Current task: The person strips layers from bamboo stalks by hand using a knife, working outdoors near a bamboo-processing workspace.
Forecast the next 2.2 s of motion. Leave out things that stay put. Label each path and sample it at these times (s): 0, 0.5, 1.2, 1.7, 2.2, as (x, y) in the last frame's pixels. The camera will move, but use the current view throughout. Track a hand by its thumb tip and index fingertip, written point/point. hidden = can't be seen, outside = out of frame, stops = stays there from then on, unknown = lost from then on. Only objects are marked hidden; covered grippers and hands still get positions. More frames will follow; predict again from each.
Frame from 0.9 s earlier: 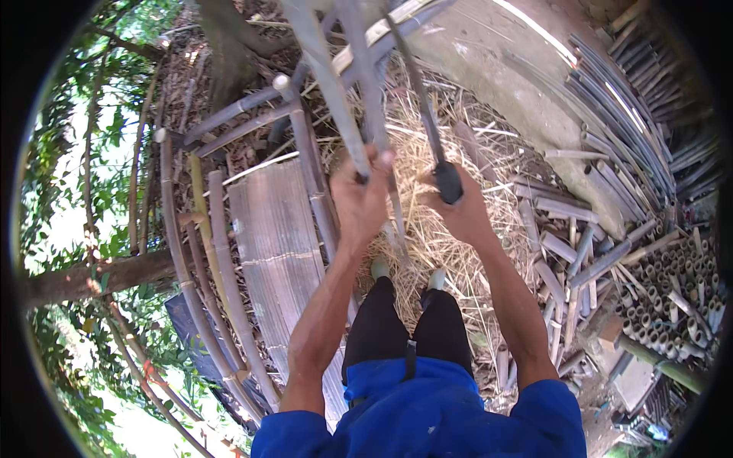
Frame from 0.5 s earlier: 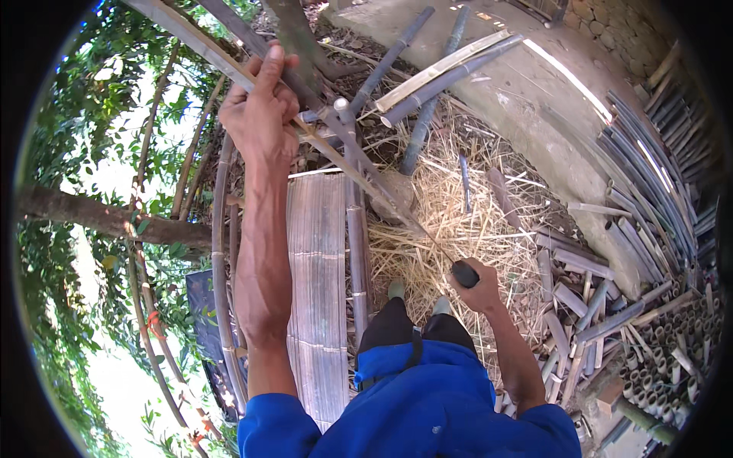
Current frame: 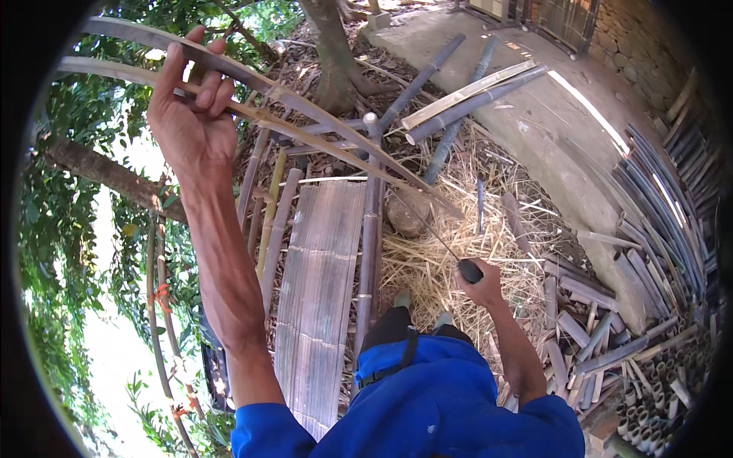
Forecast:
long split bamboo strips: (275, 109) (253, 113) (245, 151) (258, 257) (298, 315)
black-handled knife: (447, 246) (454, 247) (537, 291) (433, 257) (391, 310)
left hand: (173, 52)/(201, 33) (137, 46)/(155, 35) (75, 111)/(88, 97) (194, 222)/(207, 219) (272, 299)/(280, 301)
right hand: (457, 276)/(462, 264) (467, 270)/(472, 258) (530, 298)/(539, 293) (440, 282)/(442, 266) (418, 329)/(424, 322)

